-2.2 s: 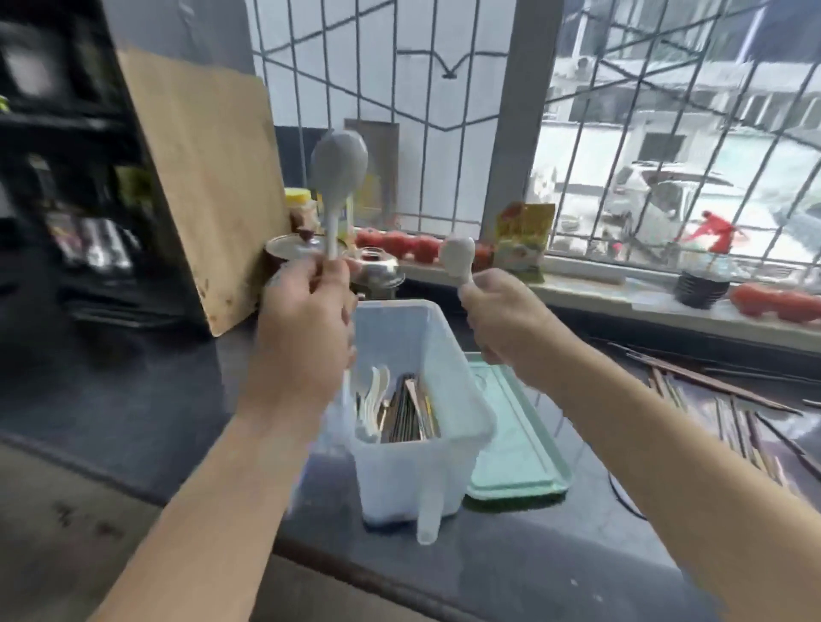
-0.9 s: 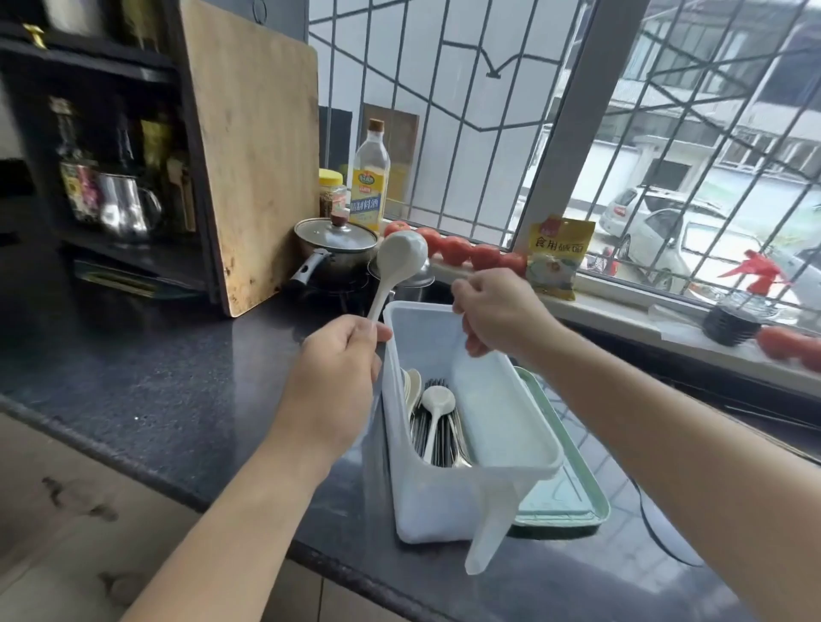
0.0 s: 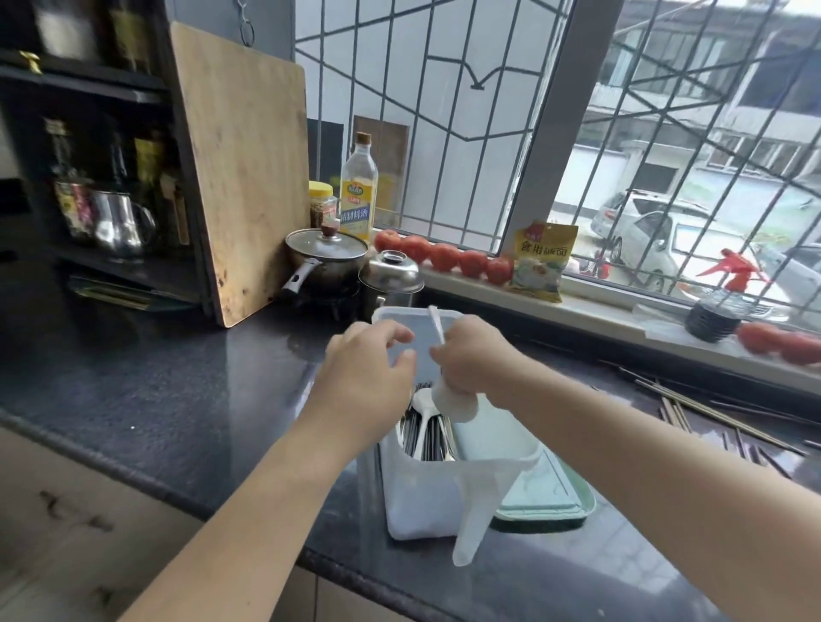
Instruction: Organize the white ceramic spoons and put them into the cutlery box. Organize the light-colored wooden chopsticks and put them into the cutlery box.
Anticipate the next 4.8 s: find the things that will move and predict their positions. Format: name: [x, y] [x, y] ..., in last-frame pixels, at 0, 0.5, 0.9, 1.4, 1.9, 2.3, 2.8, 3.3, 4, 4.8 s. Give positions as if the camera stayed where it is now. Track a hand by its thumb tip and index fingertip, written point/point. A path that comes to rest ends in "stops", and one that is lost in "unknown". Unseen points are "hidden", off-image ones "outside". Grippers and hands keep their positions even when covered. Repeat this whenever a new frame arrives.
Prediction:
large white ceramic spoon: [448, 378] [445, 403] [444, 422] [441, 445] [446, 420] [446, 420] hidden hidden hidden hidden
left hand: [403, 346]/[411, 333] [335, 445]/[341, 428] [336, 454]/[340, 440] [337, 454]/[340, 444] [358, 350]/[376, 334] [661, 500]/[693, 508] [650, 528]/[650, 514] [645, 527]/[654, 515] [728, 517]/[753, 564] [736, 538]/[757, 556]
right hand: [438, 354]/[445, 367] [442, 421]/[443, 433] [447, 416]/[451, 436] [448, 416]/[450, 438] [491, 314]/[485, 325] [700, 497]/[696, 504] outside outside outside outside

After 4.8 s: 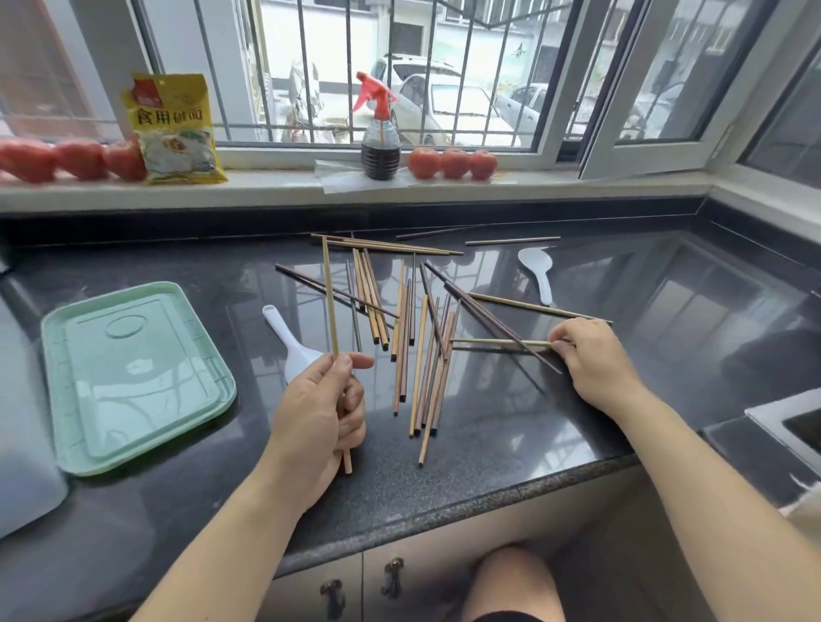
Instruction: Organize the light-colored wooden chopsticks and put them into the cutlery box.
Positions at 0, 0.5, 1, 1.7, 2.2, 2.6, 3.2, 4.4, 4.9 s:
bunch of light wooden chopsticks: [335, 353] [329, 352] [325, 354] [333, 330] [310, 339] [341, 356] [373, 366] [274, 242] [270, 245]
light wooden chopstick: [511, 342] [494, 326] [442, 360] hidden hidden hidden hidden hidden hidden
light wooden chopstick: [540, 308] [540, 308] [540, 308] [528, 305] [558, 325] [412, 376] [379, 362] hidden hidden
left hand: [346, 360]/[368, 365] [339, 355]/[363, 359] [336, 354]/[359, 363] [344, 350]/[363, 346] [327, 353]/[345, 344] [353, 363]/[382, 362] [384, 381]/[401, 381] [288, 265]/[304, 276] [284, 267]/[298, 281]
right hand: [557, 343]/[550, 345] [531, 354]/[541, 341] [471, 375]/[460, 371] [533, 306]/[522, 286] [564, 325]/[561, 321] [426, 342]/[424, 342] [402, 354]/[391, 354] [411, 244]/[400, 235] [395, 249]/[388, 243]

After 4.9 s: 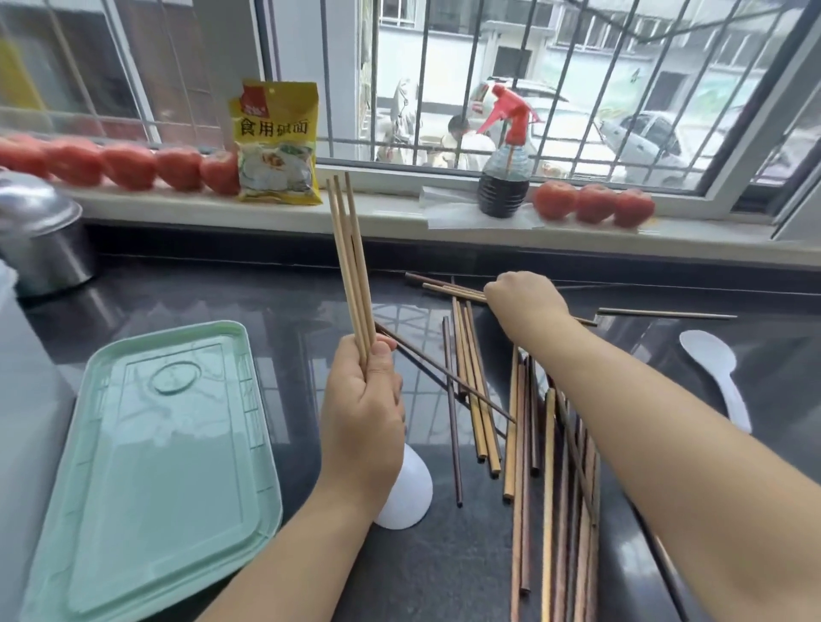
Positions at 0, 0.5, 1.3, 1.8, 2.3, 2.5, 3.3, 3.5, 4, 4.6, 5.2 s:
bunch of light wooden chopsticks: [362, 308] [410, 338] [365, 340] [371, 343] [423, 354] [431, 357] [425, 358] [419, 359] [428, 370] [417, 365] [419, 369]
light wooden chopstick: [500, 301] [485, 350] hidden hidden hidden hidden hidden hidden hidden hidden hidden
light wooden chopstick: [462, 296] [485, 298] [516, 301] [507, 290] [468, 344] [463, 355] hidden hidden hidden hidden hidden
light wooden chopstick: [667, 314] [667, 314] [667, 314] [667, 314] [667, 314] [667, 314] [667, 314] [667, 314] [630, 317] [528, 336] hidden
left hand: [375, 340]/[390, 361] [420, 350]/[455, 357] [382, 340]/[401, 329] [386, 348]/[407, 335] [443, 370]/[474, 362] [454, 374]/[479, 369] [444, 387]/[462, 362] [438, 384]/[456, 358] [444, 388]/[464, 360] [436, 388]/[454, 364] [440, 388]/[461, 372]
right hand: [510, 311]/[501, 300] [495, 307]/[481, 306] [536, 308]/[515, 287] [512, 303]/[496, 287] [475, 383]/[460, 363] [500, 401]/[458, 365] [563, 356]/[545, 333] [597, 321]/[588, 300] [629, 339]/[631, 336] [531, 360]/[520, 340] [455, 425]/[444, 416]

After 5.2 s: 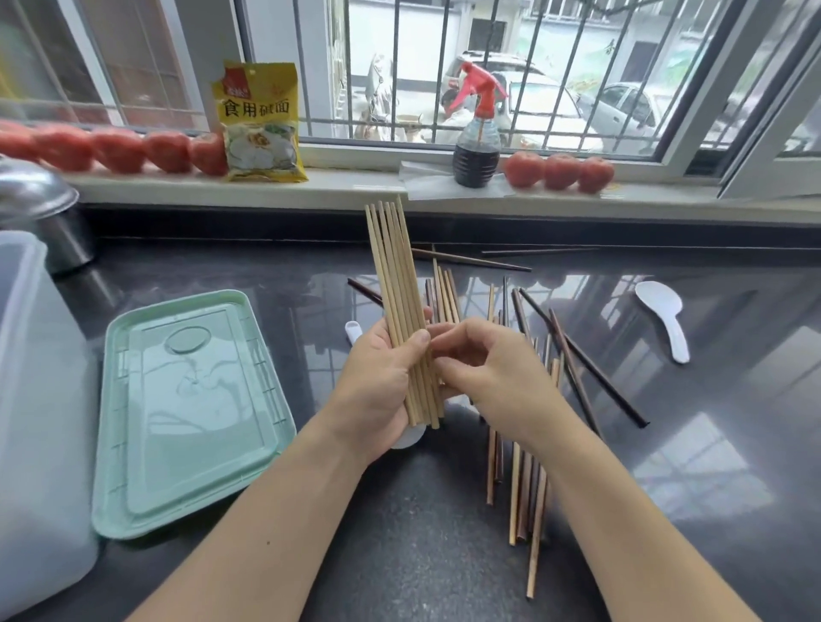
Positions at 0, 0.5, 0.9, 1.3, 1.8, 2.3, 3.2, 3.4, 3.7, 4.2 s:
bunch of light wooden chopsticks: [405, 314] [350, 355] [253, 313] outside outside outside outside outside outside outside
left hand: [424, 329]/[441, 315] [361, 408]/[381, 415] [258, 385]/[290, 420] outside outside outside outside outside outside outside
right hand: [438, 359]/[428, 351] [482, 320]/[470, 318] [336, 311]/[308, 321] outside outside outside outside outside outside outside

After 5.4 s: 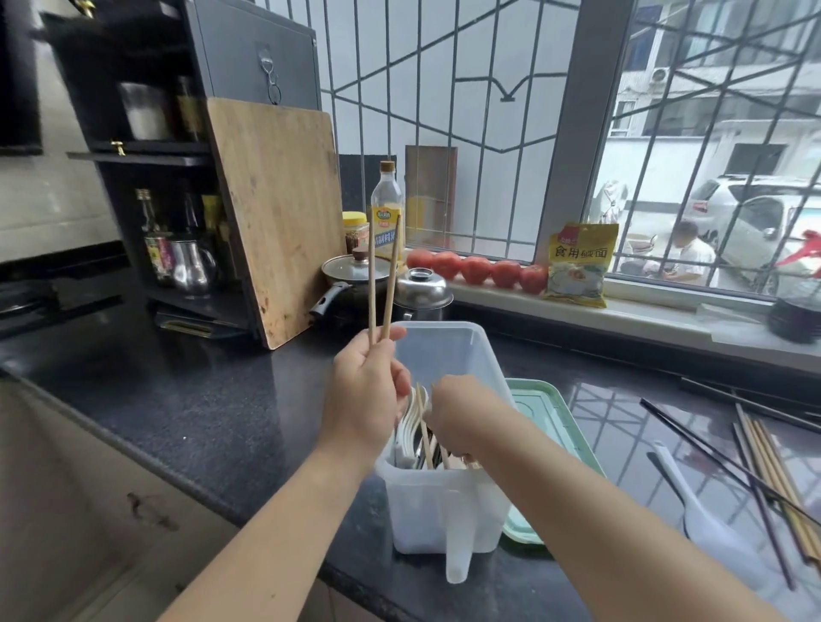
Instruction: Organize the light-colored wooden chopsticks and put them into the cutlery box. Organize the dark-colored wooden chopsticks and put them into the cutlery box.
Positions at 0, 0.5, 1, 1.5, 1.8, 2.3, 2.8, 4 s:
bunch of light wooden chopsticks: [381, 314] [412, 320] [367, 315] [425, 325] [438, 415] stops
left hand: [381, 340]/[406, 332] [413, 335]/[432, 363] [374, 334]/[398, 360] [432, 347]/[444, 397] [374, 344]/[390, 377] [370, 341]/[391, 371] [453, 347]/[452, 385] [677, 484]/[703, 491]
right hand: [445, 417]/[451, 425] [470, 294]/[452, 320] [452, 420]/[452, 425] [415, 327]/[404, 345] [450, 317]/[448, 344] [449, 375]/[443, 368] [506, 308]/[488, 307] outside

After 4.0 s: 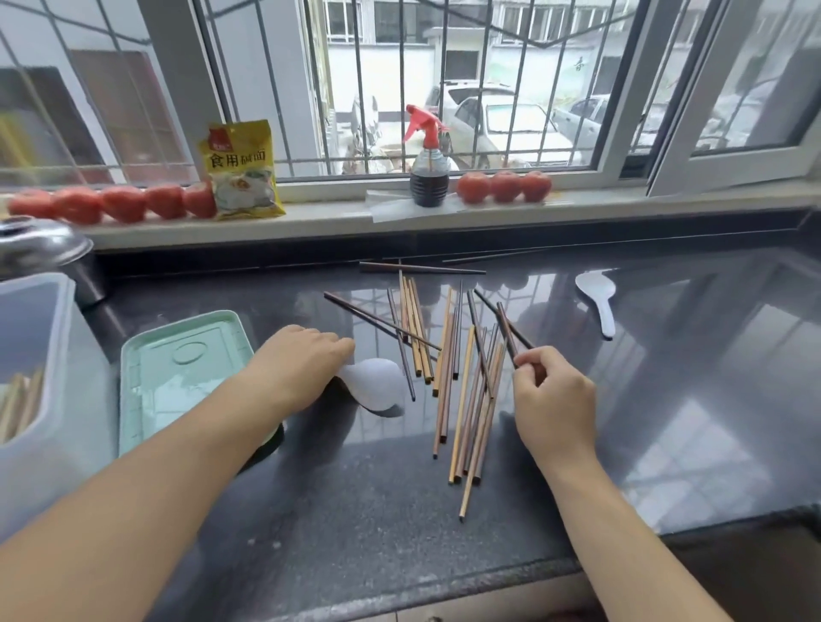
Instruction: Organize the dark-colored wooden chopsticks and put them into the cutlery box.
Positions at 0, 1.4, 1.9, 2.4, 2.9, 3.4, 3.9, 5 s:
white plastic rice spoon: [355, 377] [578, 327] stops
dark wooden chopstick: [511, 346] [511, 346] [512, 362] [513, 373] [349, 372] [354, 372] [357, 374] [377, 424]
pair of brown wooden chopsticks: [482, 417] [482, 417] [482, 417] [503, 429] [494, 372] [510, 429] [507, 427] [429, 434]
left hand: [323, 360]/[339, 357] [336, 388]/[353, 389] [335, 389]/[353, 390] [349, 391]/[364, 395] [360, 366]/[374, 392] [364, 372]/[386, 375] [366, 371]/[392, 369] [398, 405]/[438, 410]
right hand: [528, 363]/[514, 362] [501, 394]/[484, 394] [483, 407]/[493, 406] [506, 411]/[513, 404] [408, 401]/[415, 407] [539, 412]/[508, 377] [523, 444]/[501, 400] [484, 373]/[459, 381]

